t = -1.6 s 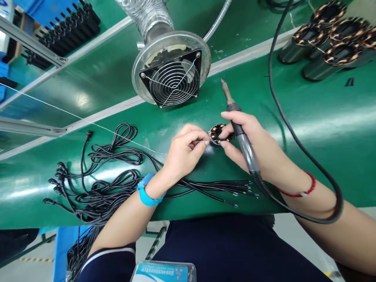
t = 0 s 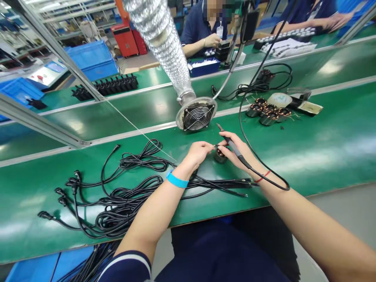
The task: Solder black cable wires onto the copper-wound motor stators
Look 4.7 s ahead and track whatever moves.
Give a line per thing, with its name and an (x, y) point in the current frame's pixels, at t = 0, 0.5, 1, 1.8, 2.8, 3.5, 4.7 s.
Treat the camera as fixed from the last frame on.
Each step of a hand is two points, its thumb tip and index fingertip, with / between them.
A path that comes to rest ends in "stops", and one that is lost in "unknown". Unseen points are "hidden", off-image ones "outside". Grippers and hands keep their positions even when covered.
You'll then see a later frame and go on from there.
soldering iron: (233, 147) (310, 138) (275, 122) (239, 153) (234, 152) (234, 153) (261, 138)
copper-wound motor stator: (220, 154) (181, 136) stops
copper-wound motor stator: hidden hidden (270, 115) (221, 153) (223, 150) (222, 151) (224, 147)
thin silver solder wire: (132, 124) (115, 127) (154, 134) (103, 112) (122, 112) (136, 119) (143, 106)
left hand: (213, 147)/(213, 150) (162, 120)/(167, 120) (229, 149)/(225, 162) (210, 147)/(208, 152) (217, 149)/(216, 155) (225, 154)/(224, 160) (227, 155)/(222, 157)
right hand: (220, 147)/(219, 135) (282, 127)/(278, 122) (268, 116)/(268, 113) (230, 154)/(222, 148) (222, 154)/(219, 144) (223, 154)/(219, 143) (240, 139)/(240, 128)

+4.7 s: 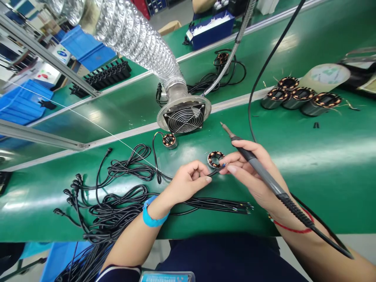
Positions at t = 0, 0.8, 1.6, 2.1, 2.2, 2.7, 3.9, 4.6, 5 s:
soldering iron: (258, 168) (249, 180) (262, 189) (255, 189) (254, 189) (255, 188) (226, 166) (250, 180) (257, 204)
black power cable: (126, 196) (123, 203) (123, 198) (127, 195) (127, 194) (128, 194) (124, 197) (125, 196) (130, 194)
thin silver solder wire: (97, 125) (97, 133) (95, 151) (110, 155) (112, 155) (115, 159) (107, 148) (111, 145) (124, 155)
left hand: (213, 178)/(207, 177) (223, 175)/(211, 181) (201, 156)/(199, 159) (200, 157)/(199, 159) (201, 157)/(199, 159) (200, 156)/(200, 159) (200, 157)/(198, 160) (202, 165)/(202, 167) (203, 166)/(202, 168)
right hand: (227, 164)/(232, 145) (218, 177)/(223, 155) (231, 172)/(231, 162) (229, 176)/(228, 168) (228, 176)/(227, 168) (229, 178)/(231, 166) (212, 161)/(207, 142) (225, 169)/(222, 153) (233, 190)/(228, 180)

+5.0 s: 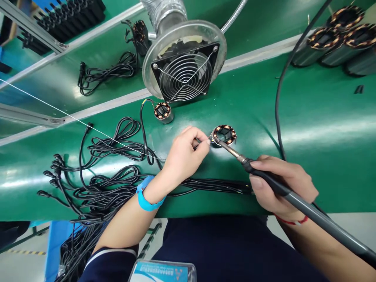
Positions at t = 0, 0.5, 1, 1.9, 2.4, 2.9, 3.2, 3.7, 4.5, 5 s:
soldering iron: (288, 194) (284, 193) (279, 181) (244, 154) (249, 150) (246, 146) (288, 178) (287, 197) (288, 167) (254, 147)
thin silver solder wire: (94, 129) (100, 132) (101, 131) (87, 125) (84, 116) (92, 116) (98, 122) (110, 128) (107, 127) (93, 119)
right hand: (248, 173)/(247, 161) (245, 173)/(244, 162) (239, 163)/(243, 143) (220, 144)/(220, 119) (223, 144)/(223, 119) (222, 141)/(222, 115) (247, 161)/(257, 139) (250, 178)/(247, 165) (243, 148)/(242, 122) (229, 140)/(222, 115)

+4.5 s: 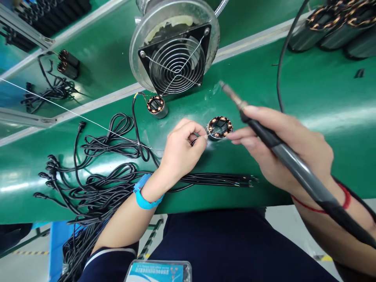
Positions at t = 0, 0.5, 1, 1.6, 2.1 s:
soldering iron: (285, 155) (250, 136) (237, 143) (236, 144) (238, 138)
copper-wound motor stator: (219, 128) (217, 127) (217, 139) (219, 139) (214, 138)
black power cable: (109, 176) (97, 179) (99, 179) (104, 177) (88, 187)
thin silver solder wire: (94, 123) (78, 114) (69, 127) (70, 121) (52, 101)
left hand: (199, 138)/(205, 140) (199, 138)/(201, 136) (203, 136)/(197, 139) (214, 137)/(203, 144) (201, 135)/(200, 142)
right hand: (239, 138)/(236, 110) (224, 131)/(216, 104) (219, 142)/(209, 118) (217, 143)/(209, 121) (218, 133)/(213, 113)

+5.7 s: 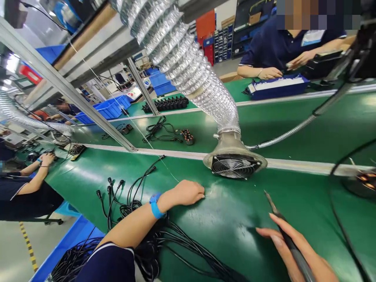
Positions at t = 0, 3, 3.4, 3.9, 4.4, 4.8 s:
soldering iron: hidden hidden outside (301, 243) (270, 253) (270, 251)
copper-wound motor stator: hidden outside outside (283, 228) (251, 239) (255, 236)
thin silver solder wire: (138, 129) (165, 150) (164, 152) (151, 147) (150, 148) (156, 150)
left hand: (203, 196)/(200, 198) (193, 230)/(196, 235) (241, 256)/(241, 251) (226, 204)/(229, 205) (235, 220)/(231, 223) (238, 226)/(230, 228)

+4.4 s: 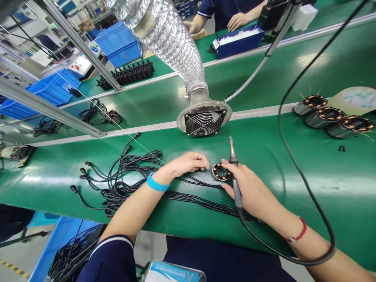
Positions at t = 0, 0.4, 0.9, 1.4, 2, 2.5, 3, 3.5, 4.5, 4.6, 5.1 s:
soldering iron: (236, 179) (236, 178) (236, 177) (247, 170) (299, 188) (284, 190) (278, 188) (256, 178) (269, 201) stops
copper-wound motor stator: (222, 172) (224, 171) (224, 171) (232, 167) stops
black power cable: (138, 164) (138, 164) (138, 164) (144, 164) (148, 161) (148, 162) (148, 162) (144, 163) stops
thin silver solder wire: (112, 119) (120, 118) (124, 122) (127, 118) (130, 117) (133, 127) (136, 123) (129, 117) (145, 132) stops
left hand: (210, 165)/(207, 169) (212, 169)/(207, 173) (215, 172)/(211, 175) (221, 186)/(222, 185) (216, 188)/(216, 190) (234, 173)/(225, 179) (244, 179)/(235, 184) (225, 173)/(219, 175) (212, 160)/(213, 163) stops
right hand: (225, 180)/(220, 165) (221, 177)/(220, 163) (222, 178)/(221, 163) (232, 174)/(231, 156) (267, 179)/(273, 162) (254, 181)/(258, 163) (247, 183)/(256, 165) (235, 174)/(240, 156) (241, 188)/(241, 179) (241, 188)/(242, 178) (242, 188)/(243, 175)

